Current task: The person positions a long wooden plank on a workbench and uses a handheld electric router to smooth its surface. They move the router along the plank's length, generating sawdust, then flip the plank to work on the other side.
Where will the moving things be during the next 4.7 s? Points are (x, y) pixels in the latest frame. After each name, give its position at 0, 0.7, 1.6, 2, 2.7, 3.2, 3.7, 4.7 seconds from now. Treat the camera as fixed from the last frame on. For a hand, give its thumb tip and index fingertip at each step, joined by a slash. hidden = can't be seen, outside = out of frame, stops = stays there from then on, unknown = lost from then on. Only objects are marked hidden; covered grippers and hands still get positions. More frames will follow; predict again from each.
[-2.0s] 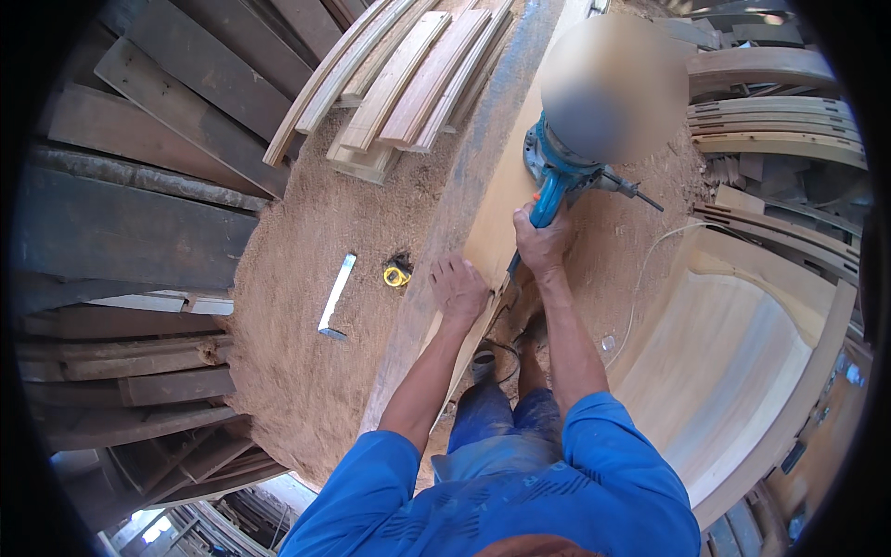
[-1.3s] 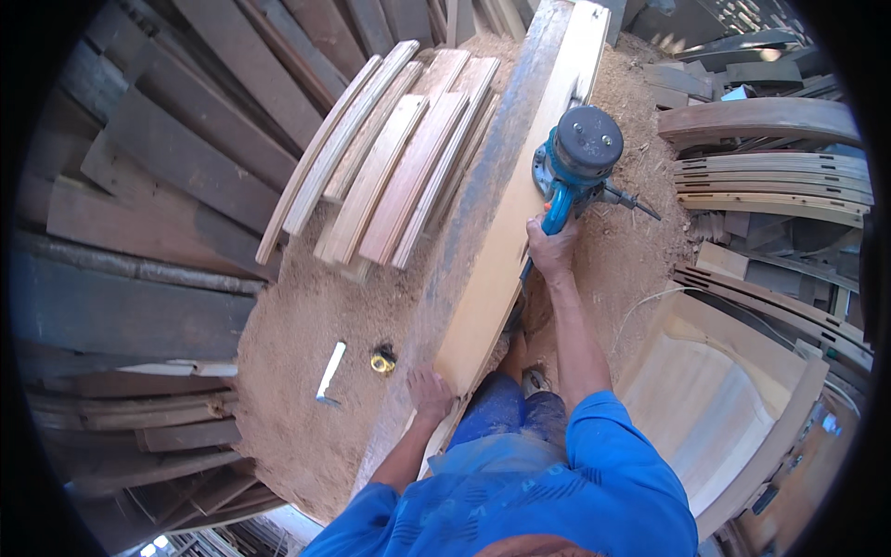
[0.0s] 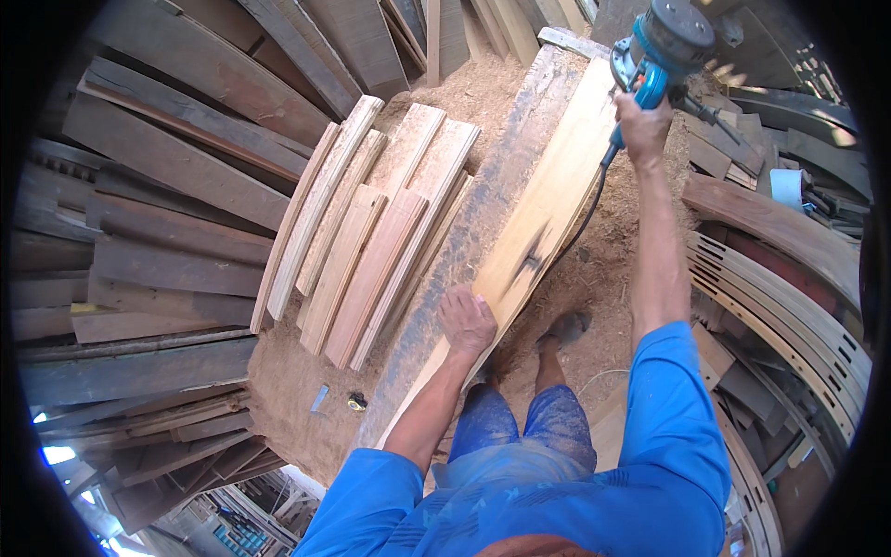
teal electric router: (660, 56) (641, 265) (632, 268) (626, 279) stops
long pale wooden plank with mortises: (490, 295) (480, 305) (470, 315) (473, 315) (445, 319) (410, 372) (406, 410) (398, 405)
left hand: (481, 300)/(469, 288) (470, 300)/(463, 286) (459, 302)/(451, 291) (476, 293)/(455, 274) (479, 302)/(481, 258) (450, 333)/(435, 310) (434, 410)/(407, 391) (438, 387)/(407, 376)
right hand: (621, 98)/(631, 82) (650, 254)/(647, 258) (628, 300)/(625, 297) (601, 319)/(602, 316) (589, 361)/(590, 355) (568, 329)/(567, 324) (501, 246)/(508, 219) (467, 270)/(457, 225)

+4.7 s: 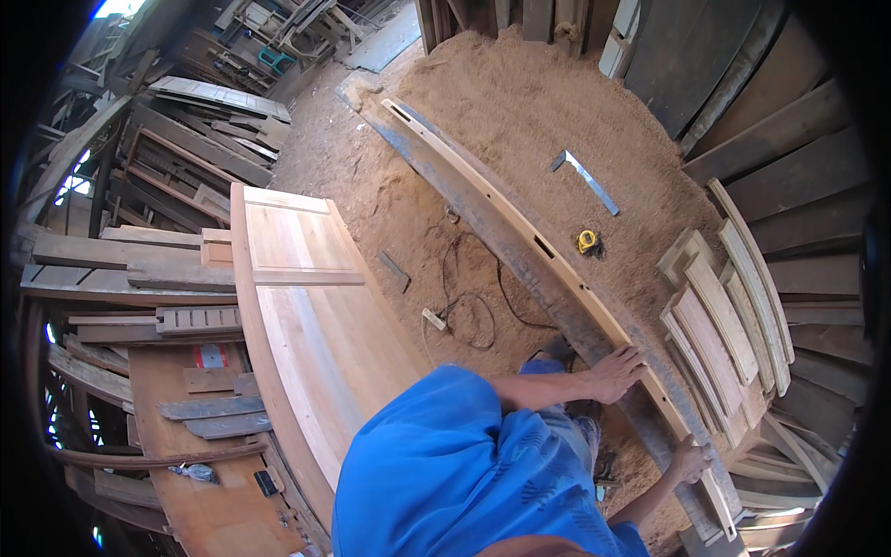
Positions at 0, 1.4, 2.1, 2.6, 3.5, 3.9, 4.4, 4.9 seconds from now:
long pale wooden plank with mortises: (585, 299) (534, 304) (416, 178) (614, 178) (602, 385) (592, 373) (609, 366) (611, 354)
left hand: (624, 390)/(644, 367) (528, 293)/(550, 299) (373, 211)/(437, 214) (473, 181)/(561, 153) (578, 336)/(562, 325) (586, 334)/(576, 321) (600, 328)/(593, 311) (572, 321)/(587, 311)
right hand: (689, 439)/(714, 445) (600, 451)/(618, 424) (558, 395)/(568, 357) (619, 421)/(673, 312) (644, 431)/(642, 422) (633, 426)/(629, 420) (644, 422)/(640, 419) (654, 406)/(641, 410)

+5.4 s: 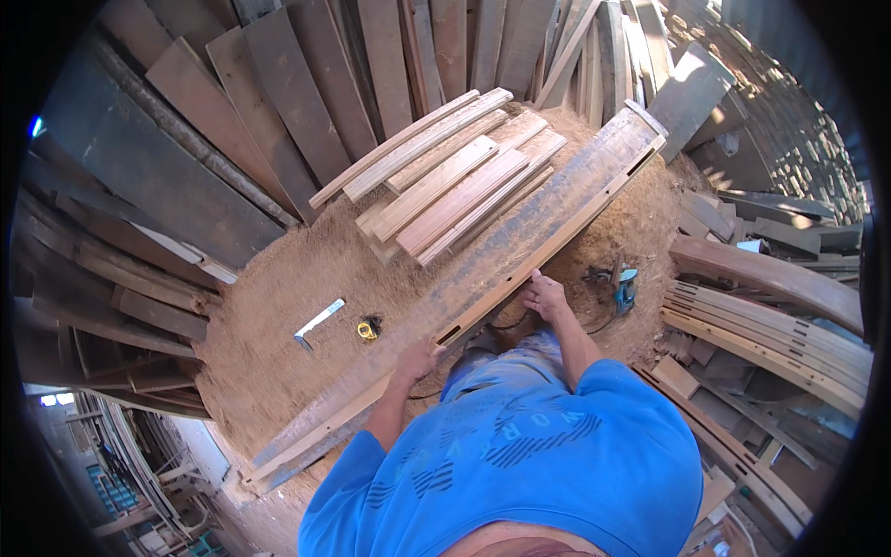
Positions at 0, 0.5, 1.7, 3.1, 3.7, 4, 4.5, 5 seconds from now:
long pale wooden plank with mortises: (471, 315) (439, 339) (423, 343) (478, 320) (476, 318) (472, 324) (474, 320) (459, 326)
left hand: (443, 348)/(431, 334) (451, 340)/(424, 333) (387, 364)/(386, 396) (417, 369)/(425, 370) (412, 376)/(422, 375) (400, 384)/(410, 387) (409, 380)/(416, 381) (457, 359)/(457, 368)
right hand: (534, 270)/(528, 279) (559, 212)/(561, 223) (565, 242)/(568, 225) (583, 249)/(582, 254) (564, 250)/(561, 255) (551, 263)/(550, 269) (558, 259)/(556, 265) (562, 319)/(563, 327)

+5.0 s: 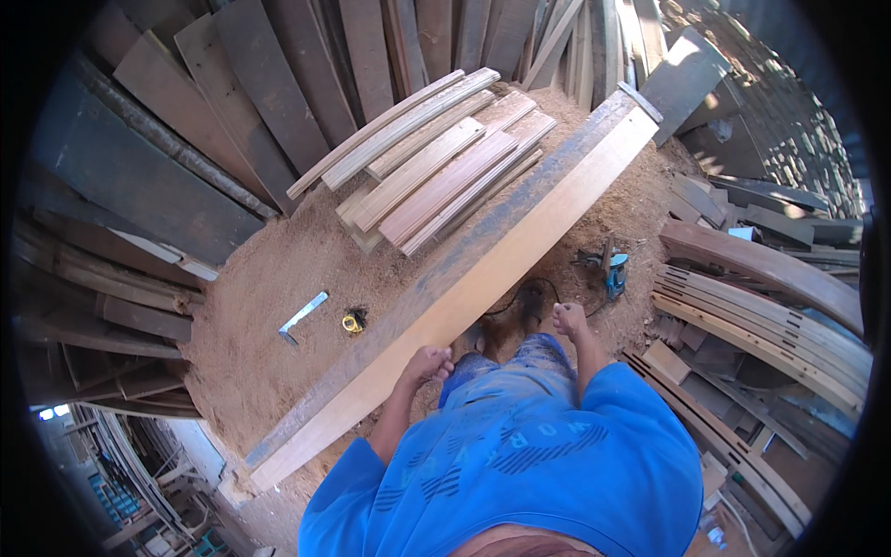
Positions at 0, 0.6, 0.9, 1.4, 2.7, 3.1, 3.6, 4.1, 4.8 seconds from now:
teal electric router: (614, 273) (614, 273) (614, 273) (613, 274) (620, 317) (589, 327) (538, 359) (513, 378) (511, 386)
long pale wooden plank with mortises: (448, 315) (497, 263) (529, 232) (528, 228) (411, 491) stops
left hand: (448, 350)/(448, 358) (522, 273)/(524, 232) (530, 245)/(534, 201) (526, 246)/(536, 203) (546, 330)/(550, 325) (536, 299)/(522, 263) (498, 345)/(497, 293) (489, 383)/(494, 321) (494, 398)/(512, 321)
right hand: (553, 303)/(555, 312) (578, 328)/(574, 334) (597, 311)/(595, 317) (589, 299)/(602, 297) (636, 314)/(622, 311) (611, 325)/(597, 313) (457, 434)/(458, 382) (628, 414)/(635, 387) (580, 381)/(588, 373)

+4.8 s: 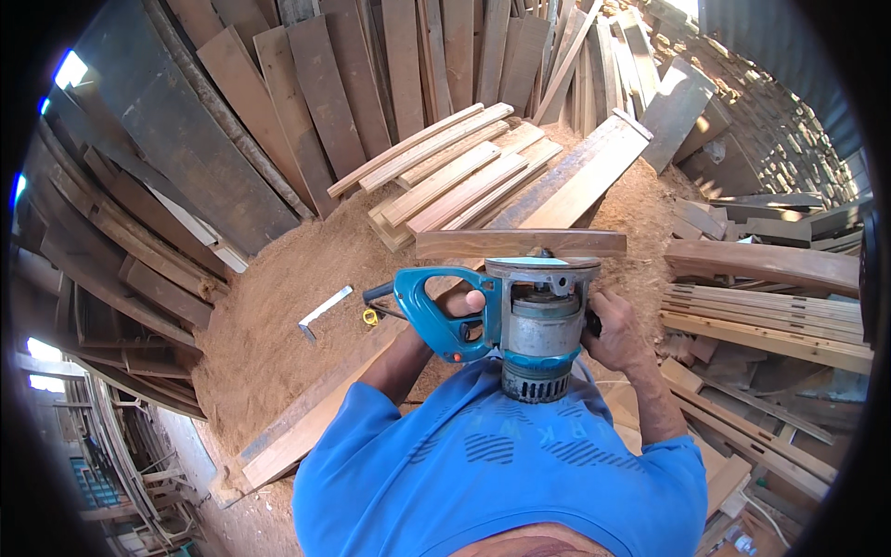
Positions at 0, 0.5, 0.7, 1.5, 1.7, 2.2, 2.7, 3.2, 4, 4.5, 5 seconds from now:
teal electric router: (521, 317) (531, 321) (530, 320) (531, 326) (525, 322) (539, 322) (543, 324) (542, 328) (553, 289) (596, 288) (602, 282)
left hand: (505, 308)/(520, 256) (498, 319)/(519, 265) (503, 320)/(526, 265) (521, 323)/(532, 263) (510, 324)/(521, 266) (525, 335)/(542, 272) (530, 343)/(550, 278) (528, 348)/(547, 273) (538, 274)/(540, 288) (573, 285)/(572, 279) (595, 309)/(591, 296)
right hand: (585, 327)/(592, 312) (593, 337)/(598, 321) (601, 339)/(603, 317) (581, 266)/(572, 242) (618, 285)/(616, 243) (598, 333)/(603, 313) (595, 339)/(598, 327) (593, 343)/(596, 336) (540, 387)/(533, 376) (590, 306)/(580, 306) (602, 309)/(591, 307)

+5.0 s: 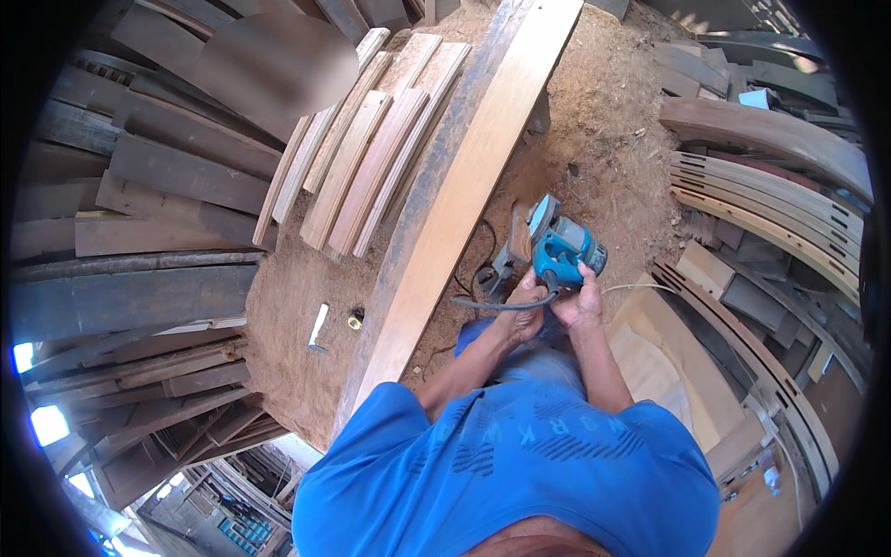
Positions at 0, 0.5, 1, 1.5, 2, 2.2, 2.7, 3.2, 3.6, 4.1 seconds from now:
teal electric router: (560, 251) (556, 206) (617, 177) (613, 184) (634, 134) (641, 74) (591, 36) (585, 28) (598, 11) outside
long pale wooden plank with mortises: (425, 278) (425, 278) (444, 210) (449, 210) (473, 193) (470, 189) (474, 199) (478, 201) stops
left hand: (554, 292)/(554, 260) (555, 329)/(563, 303) (497, 188)/(480, 138) (493, 191)/(481, 141) (510, 152)/(487, 112) (498, 130)/(474, 110) (504, 138)/(482, 123) stops
right hand: (576, 264)/(565, 256) (559, 219)/(564, 212) (622, 197)/(627, 189) (621, 200)/(625, 194) (631, 167)/(637, 154) (632, 122)/(641, 104) (561, 88)/(575, 75) (551, 77)/(565, 65) (567, 52)/(579, 41) (581, 20)/(593, 11)

